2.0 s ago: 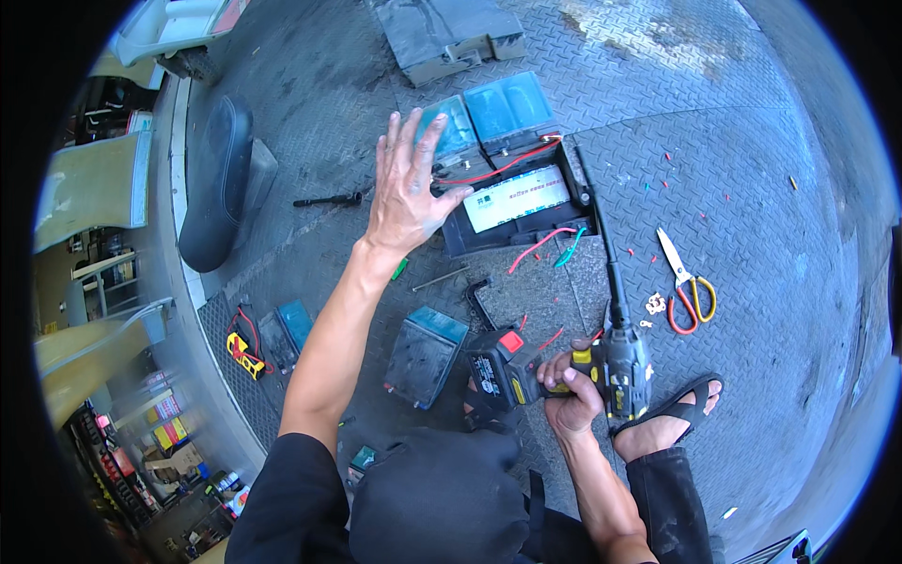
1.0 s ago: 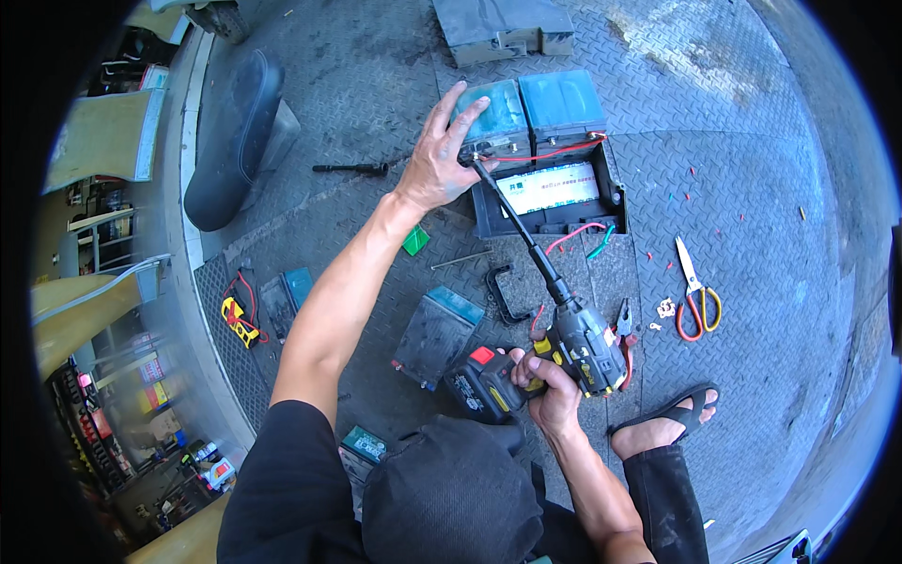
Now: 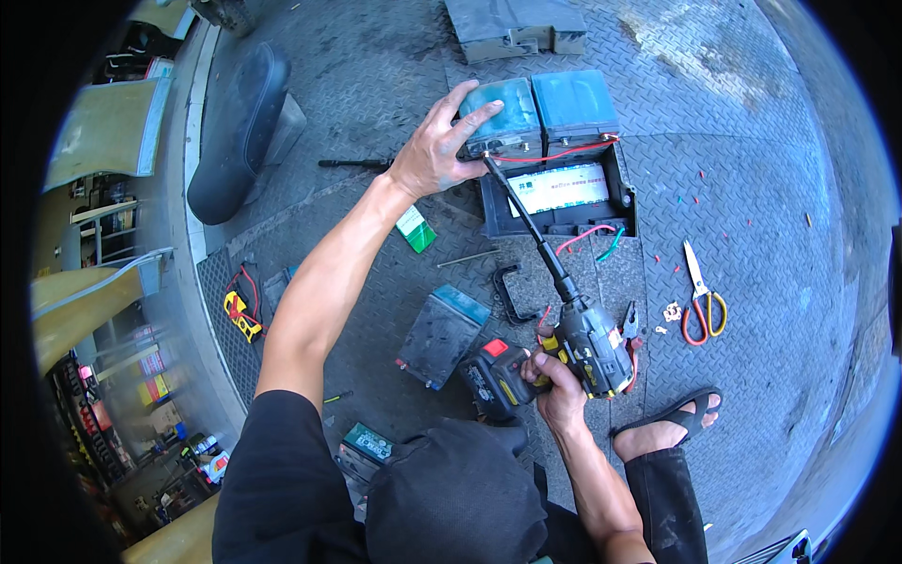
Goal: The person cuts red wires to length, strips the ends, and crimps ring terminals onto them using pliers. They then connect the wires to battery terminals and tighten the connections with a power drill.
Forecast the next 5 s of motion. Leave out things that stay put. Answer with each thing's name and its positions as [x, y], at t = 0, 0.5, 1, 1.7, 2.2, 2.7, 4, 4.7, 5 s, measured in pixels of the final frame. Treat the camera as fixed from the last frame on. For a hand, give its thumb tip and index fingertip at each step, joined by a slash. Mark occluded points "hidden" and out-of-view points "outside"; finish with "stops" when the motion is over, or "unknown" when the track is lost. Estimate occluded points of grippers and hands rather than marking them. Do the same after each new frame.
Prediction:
cordless power drill with long bit: [589, 347] [584, 345] [587, 337] [526, 366] [513, 352] [517, 347] [674, 441] [711, 396] [711, 393]
left hand: [483, 167]/[504, 107] [505, 156]/[499, 103] [505, 153]/[495, 100] [511, 157]/[498, 102] [513, 156]/[500, 100] [516, 158]/[500, 100] [511, 161]/[480, 94] [503, 164]/[468, 92] [491, 184]/[474, 165]
right hand: [537, 357]/[539, 330] [532, 351]/[539, 328] [539, 346]/[538, 327] [549, 365]/[551, 327] [554, 356]/[551, 333] [562, 352]/[555, 314] [703, 432]/[701, 401] [717, 413]/[731, 387] [727, 407]/[738, 392]

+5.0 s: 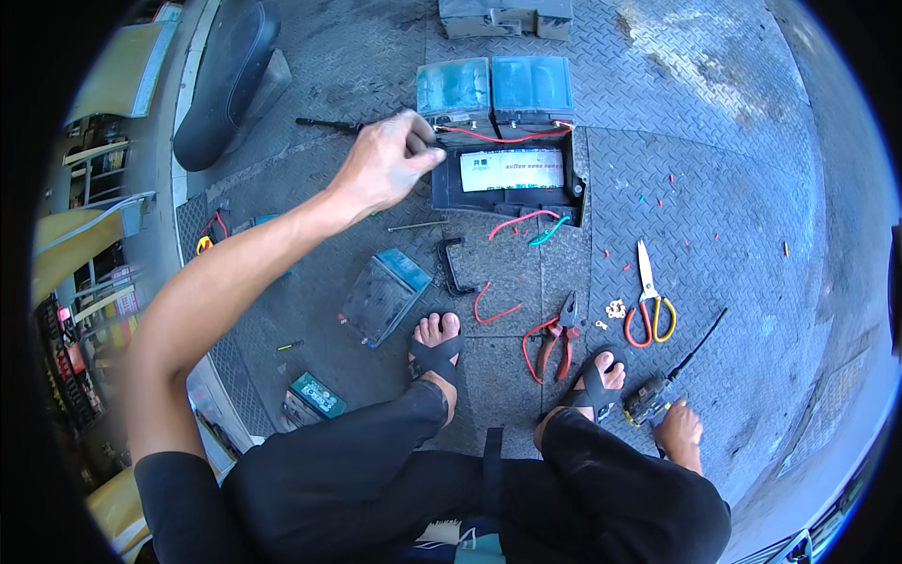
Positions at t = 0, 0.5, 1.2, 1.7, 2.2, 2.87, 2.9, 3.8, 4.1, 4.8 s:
cordless power drill with long bit: [650, 399] [631, 408] stops
loose red wire piece: [526, 344] [526, 344] [526, 344] [526, 344] [526, 344] [526, 349] [528, 350] [582, 260] [569, 257] [562, 285]
left hand: [442, 157]/[431, 137] [475, 117]/[479, 120] [472, 119]/[492, 129] [465, 115]/[488, 125] [462, 118]/[487, 125] [472, 121]/[487, 132] [472, 120]/[488, 131] [514, 294]/[506, 287] [526, 289]/[515, 280] [533, 341]/[529, 332]
right hand: [667, 416]/[682, 403] [542, 134]/[527, 137] [517, 120]/[507, 129] [513, 118]/[501, 128] [510, 120]/[501, 131] [554, 334]/[554, 326] [552, 336]/[552, 329] [588, 280]/[591, 294] [585, 275]/[590, 289] [557, 302]/[554, 318]

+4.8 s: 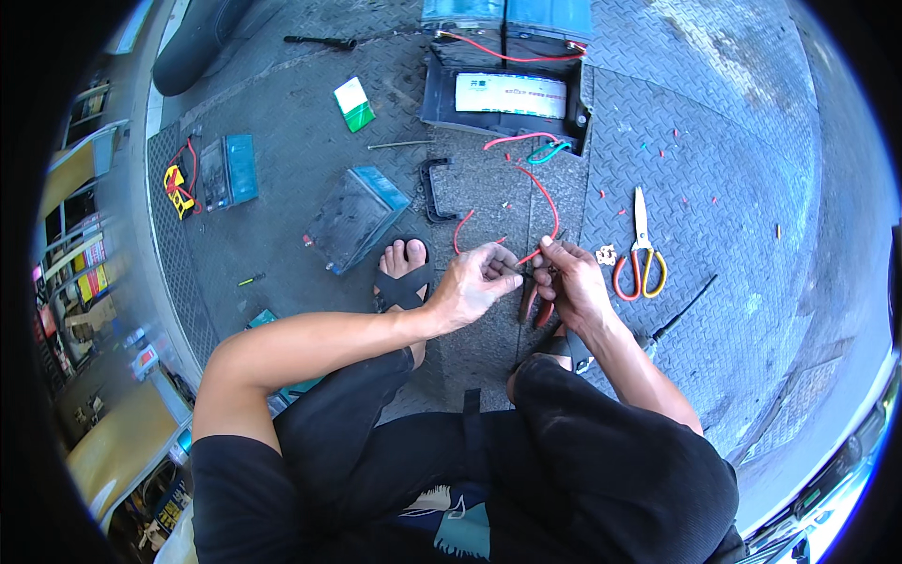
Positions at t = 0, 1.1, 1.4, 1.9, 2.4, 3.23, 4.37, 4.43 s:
loose red wire piece: [554, 220] [417, 265] [374, 293] [347, 298] [379, 294] [427, 295] [502, 247] [502, 247]
left hand: [517, 279]/[513, 270] [375, 311]/[377, 302] [338, 247]/[334, 255] [354, 229]/[356, 223] [415, 244]/[418, 237] [461, 246]/[465, 247] [497, 234]/[500, 236] [499, 229]/[504, 231]
right hand: [547, 238]/[542, 256] [345, 417]/[334, 379] [293, 460]/[297, 389] [421, 344]/[391, 264] [515, 307]/[521, 290] [506, 256]/[502, 246] [521, 278]/[525, 262] [557, 255]/[565, 241]

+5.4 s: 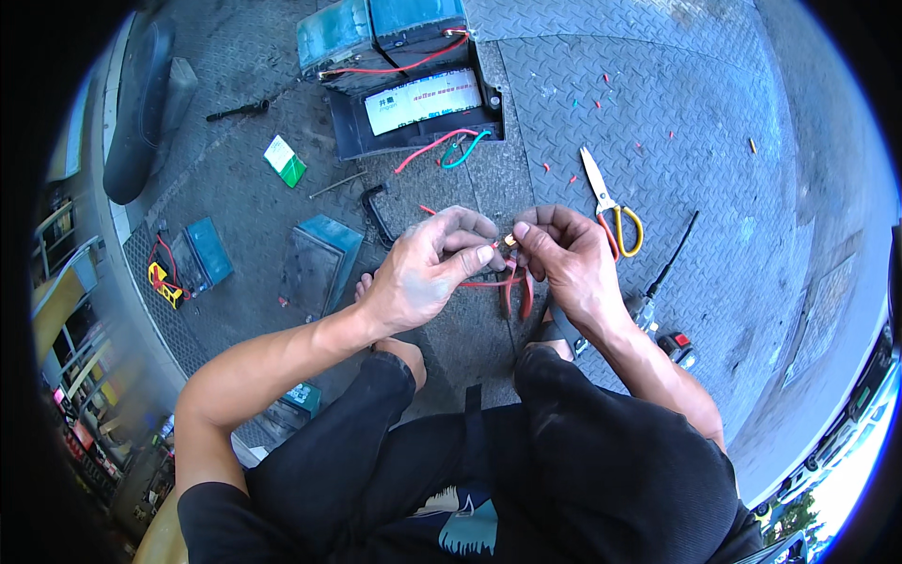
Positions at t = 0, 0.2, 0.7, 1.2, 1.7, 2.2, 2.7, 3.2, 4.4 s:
red-handled pliers: [517, 286] [517, 286] [517, 286] [526, 255] [575, 263] [536, 280] [536, 274] stops
loose red wire piece: [472, 285] [478, 285] [467, 296] [465, 292] [481, 291] [493, 294] [499, 280] [495, 277] [468, 256]
copper ring terminal: [509, 240] [504, 249] [492, 244] [483, 219] [502, 215] [510, 208] [522, 197] [518, 201] [516, 202]
left hand: [489, 252]/[493, 234] [493, 258]/[496, 242] [474, 249]/[479, 246] [466, 222]/[469, 225] [480, 215]/[486, 219] [491, 216]/[491, 221] [504, 212]/[498, 215] [500, 222]/[501, 198] [479, 214]/[502, 201]
right hand: [518, 227]/[514, 228] [514, 234]/[509, 234] [576, 229]/[595, 218] [496, 297]/[522, 271] [557, 315]/[546, 284] [545, 315]/[532, 287] [547, 317]/[536, 288] [546, 316]/[537, 288] [554, 326]/[541, 304]

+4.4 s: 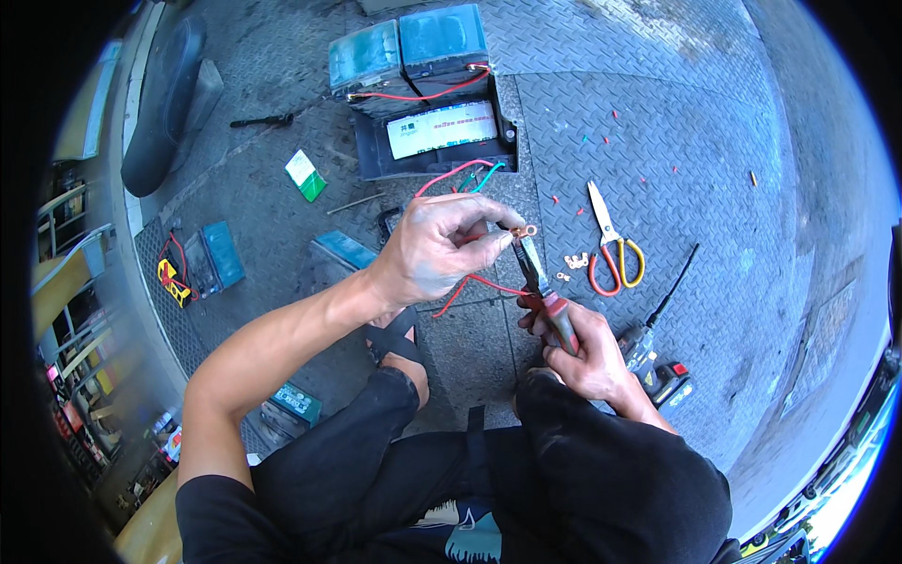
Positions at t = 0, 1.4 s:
loose red wire piece: [479, 279] [496, 301]
left hand: [492, 241]/[513, 229] [509, 257]/[527, 243]

